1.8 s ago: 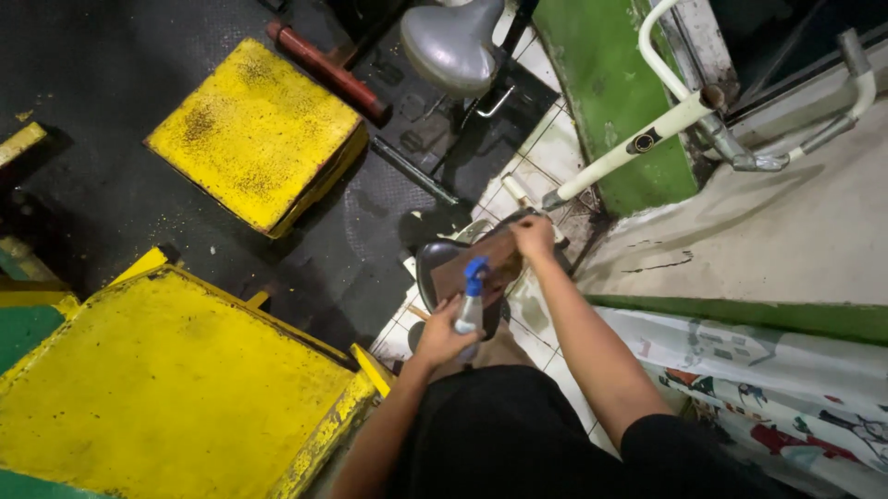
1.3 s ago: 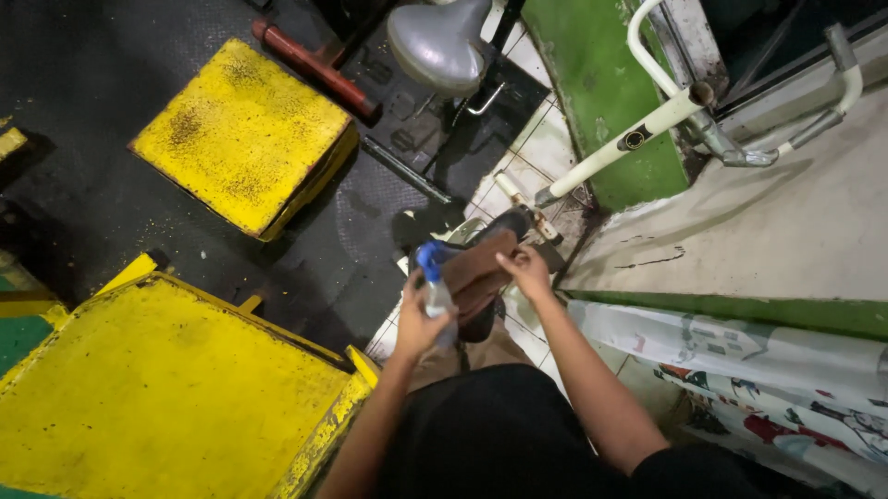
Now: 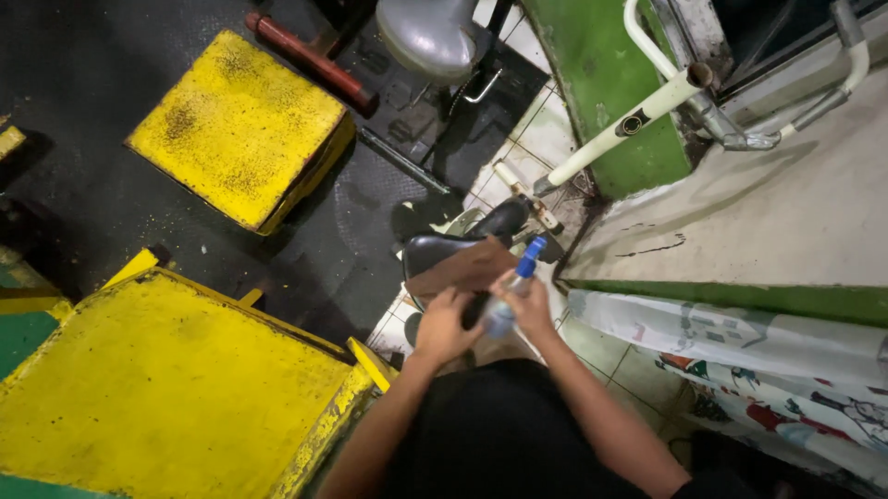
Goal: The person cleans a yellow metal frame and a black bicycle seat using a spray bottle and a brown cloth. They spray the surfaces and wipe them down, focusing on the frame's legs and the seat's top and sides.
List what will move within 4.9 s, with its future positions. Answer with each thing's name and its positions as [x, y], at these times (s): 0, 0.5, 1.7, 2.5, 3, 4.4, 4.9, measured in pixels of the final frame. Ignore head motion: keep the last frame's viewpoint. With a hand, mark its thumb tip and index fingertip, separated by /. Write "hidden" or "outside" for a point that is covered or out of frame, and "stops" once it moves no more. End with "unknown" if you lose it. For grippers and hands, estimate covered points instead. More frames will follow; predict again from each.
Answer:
spray bottle with blue nozzle: [511, 292] [516, 268] [576, 385] [554, 349] [589, 362] [678, 281] [706, 221]
brown cloth: [458, 272] [462, 279] [467, 253] [421, 277] [399, 260] [642, 255] [656, 205]
left hand: [487, 326]/[476, 298] [459, 342]/[450, 326] [494, 242]/[464, 244] [429, 258]/[424, 267] [406, 245]/[398, 258] [612, 249]/[631, 233] [617, 224]/[617, 227]
right hand: [499, 291]/[499, 280] [496, 264]/[494, 256] [572, 366]/[574, 356] [547, 335]/[554, 323] [582, 345]/[594, 333] [651, 273]/[648, 255] [696, 220]/[707, 198]

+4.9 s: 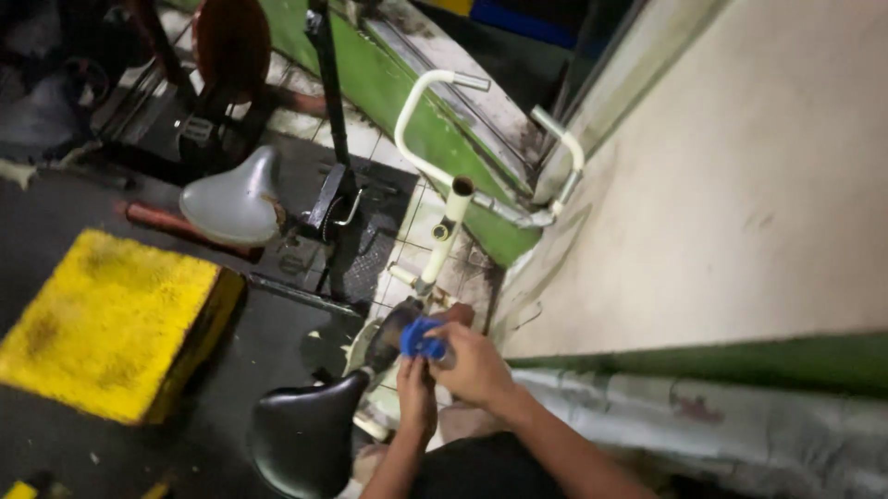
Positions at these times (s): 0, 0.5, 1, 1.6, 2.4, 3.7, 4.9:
spray bottle with blue nozzle: [441, 355] [510, 340] [482, 290] [468, 269] [444, 240] [513, 277] [472, 261]
brown cloth: [452, 319] [428, 302] [428, 241] [445, 251] [394, 226] [467, 252] [510, 267]
left hand: [420, 351]/[424, 351] [411, 308]/[427, 287] [431, 243]/[412, 234] [436, 250]/[435, 250] [364, 220]/[380, 210] [476, 259]/[467, 245] [491, 243]/[491, 244]
right hand: [431, 357]/[435, 332] [483, 334]/[480, 301] [474, 262]/[479, 242] [467, 236]/[472, 229] [429, 240]/[444, 221] [526, 239]/[511, 247] [488, 277]/[492, 269]

